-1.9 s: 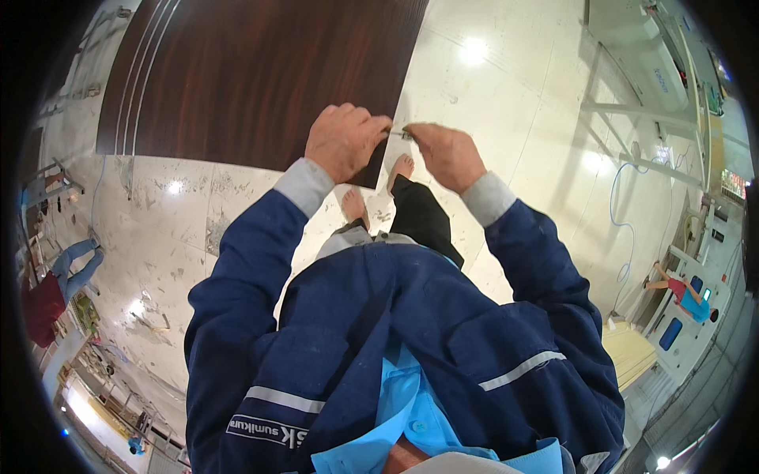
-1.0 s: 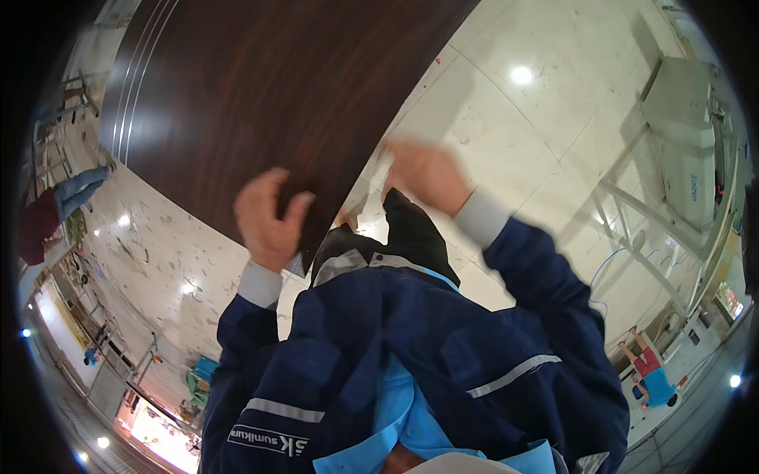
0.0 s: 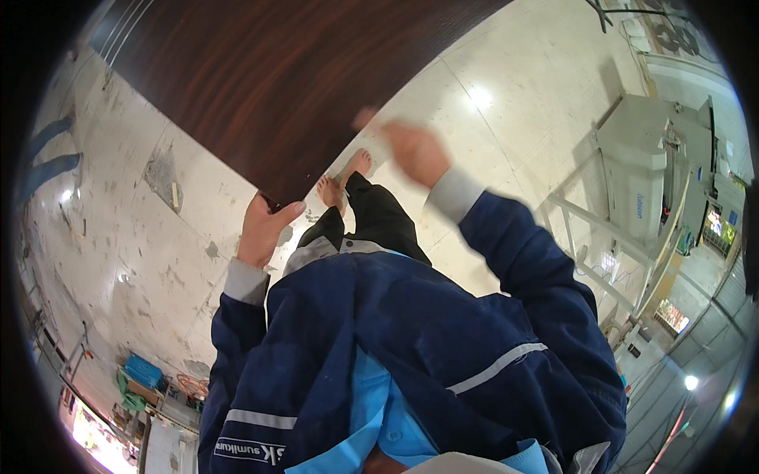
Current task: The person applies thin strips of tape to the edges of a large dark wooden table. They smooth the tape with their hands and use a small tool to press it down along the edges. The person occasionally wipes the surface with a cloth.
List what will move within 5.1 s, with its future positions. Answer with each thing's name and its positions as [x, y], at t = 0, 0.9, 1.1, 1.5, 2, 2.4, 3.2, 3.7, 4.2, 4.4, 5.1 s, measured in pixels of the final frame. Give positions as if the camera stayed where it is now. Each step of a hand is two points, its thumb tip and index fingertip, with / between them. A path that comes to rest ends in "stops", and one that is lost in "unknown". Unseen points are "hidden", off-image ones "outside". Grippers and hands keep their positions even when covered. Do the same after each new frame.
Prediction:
small flat metal blade: [362, 122] [410, 76] [418, 68] [392, 135] [287, 252] [377, 126] [273, 188] [309, 206] [296, 206] [334, 190] [308, 198]
left hand: [302, 203]/[293, 179] [212, 188]/[255, 175] [207, 196]/[239, 182] [339, 188]/[314, 134] [263, 213]/[288, 210] [300, 203]/[302, 186] [278, 208]/[274, 207] [310, 217]/[303, 215] [313, 207]/[304, 216] [338, 201]/[331, 201] [320, 213]/[311, 212]
right hand: [397, 128]/[374, 112] [351, 179]/[327, 157] [409, 100]/[401, 74] [405, 156]/[394, 133] [319, 261]/[293, 252] [381, 140]/[378, 131] [308, 187]/[288, 178] [321, 193]/[302, 198] [327, 182]/[305, 189] [332, 178]/[321, 185] [318, 183]/[305, 188]

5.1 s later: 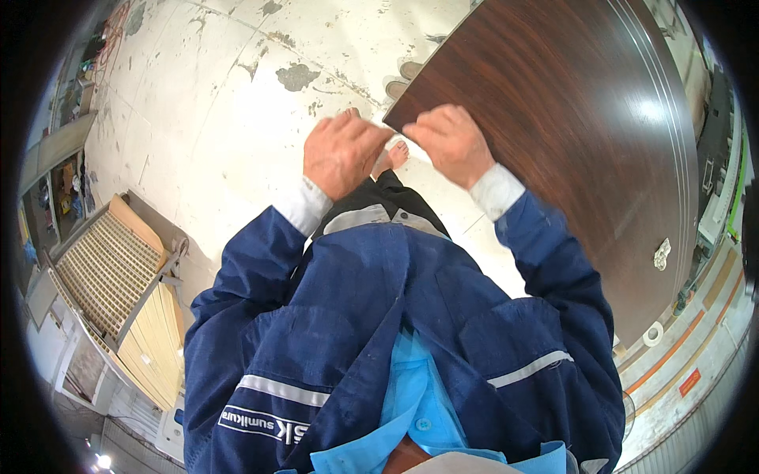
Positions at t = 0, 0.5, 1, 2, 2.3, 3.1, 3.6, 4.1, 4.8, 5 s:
small flat metal blade: [397, 133] [404, 133] [540, 235] [322, 101] [382, 172] [415, 209] [369, 163] [383, 79] [389, 131] [392, 122]
left hand: [380, 146]/[380, 136] [395, 146]/[394, 137] [404, 123]/[381, 98] [373, 56]/[369, 71] [394, 121]/[393, 119] [358, 135]/[407, 137] [360, 99]/[414, 152] [394, 85]/[394, 88] [392, 132]/[414, 142] [392, 128]/[421, 135]
right hand: [415, 143]/[411, 131] [437, 149]/[424, 137] [541, 244]/[546, 232] [322, 130]/[330, 109] [365, 179]/[378, 173] [397, 215]/[406, 212] [352, 167]/[361, 172] [363, 75]/[373, 82] [373, 118]/[376, 102] [378, 117]/[383, 100]

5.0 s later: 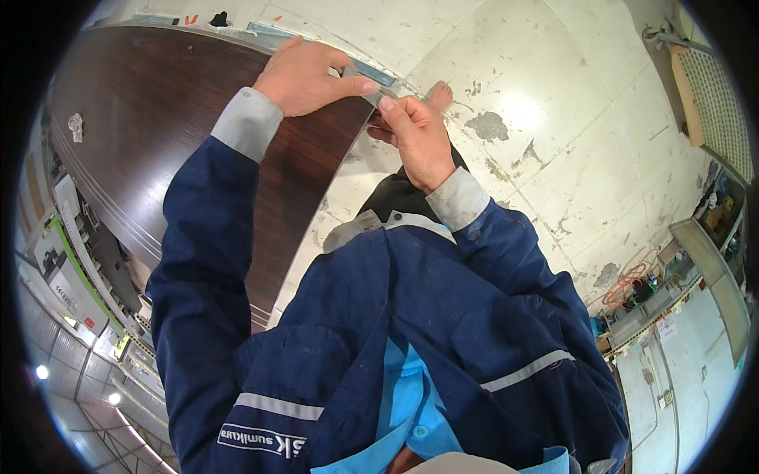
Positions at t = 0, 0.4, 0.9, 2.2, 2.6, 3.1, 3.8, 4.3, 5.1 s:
small flat metal blade: [371, 91] [374, 85] [368, 89] [369, 92] [437, 66] outside [143, 29] [144, 27] hidden
left hand: [371, 86]/[340, 78] [375, 72]/[344, 72] [372, 78]/[344, 81] [379, 79]/[351, 73] [387, 96]/[343, 43] [243, 22]/[194, 46] [183, 89]/[168, 127] [184, 90]/[166, 122] [195, 121]/[195, 162]
right hand: [387, 97]/[383, 116] [390, 93]/[385, 112] [385, 95]/[385, 114] [380, 99]/[378, 119] [443, 87]/[435, 91] [431, 5]/[422, 2] [162, 14]/[150, 33] [159, 11]/[151, 29] outside/[199, 2]

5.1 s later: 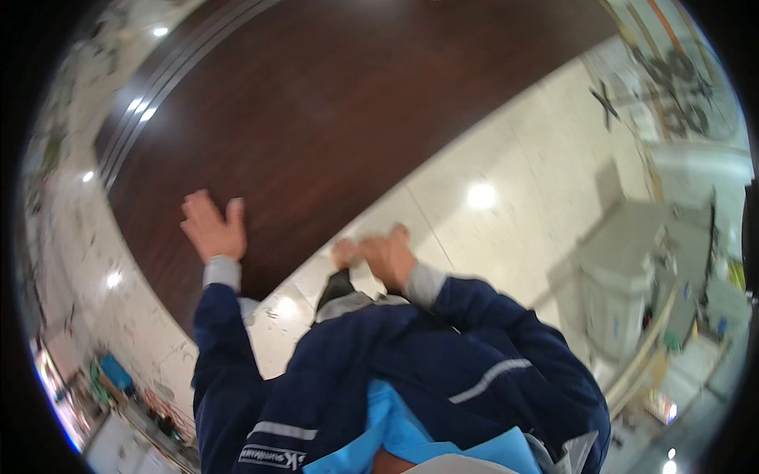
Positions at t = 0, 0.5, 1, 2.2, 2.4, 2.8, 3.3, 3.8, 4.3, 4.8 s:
small flat metal blade: hidden hidden hidden hidden [429, 162] [389, 241] [451, 198] [501, 164] hidden hidden
right hand: [383, 245]/[364, 234] [427, 195]/[413, 176] [397, 212]/[383, 193] [346, 262]/[334, 251] [393, 202]/[387, 185] [387, 252]/[383, 242] [341, 271]/[320, 258] [499, 172]/[495, 165] [493, 129]/[484, 111] [523, 107]/[515, 92]

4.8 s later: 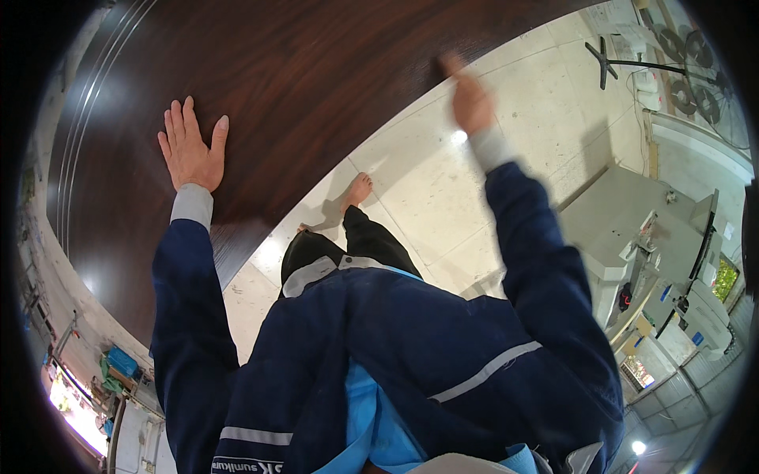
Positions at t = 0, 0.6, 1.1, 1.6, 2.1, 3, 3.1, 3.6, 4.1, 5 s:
small flat metal blade: hidden [451, 62] [471, 70] [353, 149] [372, 172] [406, 114] [410, 107] hidden hidden [460, 64]
right hand: [451, 93]/[440, 72] [456, 86]/[444, 62] [460, 103]/[455, 74] [358, 184]/[347, 163] [372, 200]/[365, 180] [493, 63]/[481, 43] [458, 96]/[440, 77] [450, 108]/[431, 83] [447, 100]/[433, 75] [464, 74]/[460, 81]

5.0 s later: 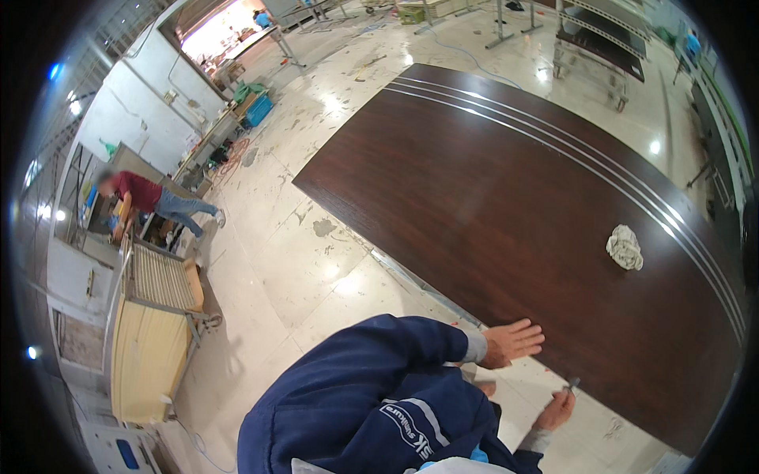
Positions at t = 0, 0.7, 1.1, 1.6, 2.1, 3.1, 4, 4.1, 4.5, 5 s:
small flat metal blade: [572, 385] [648, 446] [664, 443] [663, 441] [661, 437] [641, 426] outside outside hidden [671, 449]
left hand: [510, 369]/[539, 346] [598, 435]/[623, 419] [600, 367]/[620, 334] [598, 363]/[618, 331] [601, 362]/[620, 333] [609, 355]/[621, 333] [629, 436]/[649, 428] [638, 442]/[657, 434] [675, 398]/[689, 382] [677, 371]/[690, 344]
right hand: [565, 391]/[559, 392] [645, 448]/[648, 444] [657, 451]/[668, 440] [626, 434]/[638, 419] [650, 445]/[661, 431] [619, 426]/[630, 414] outside outside unknown

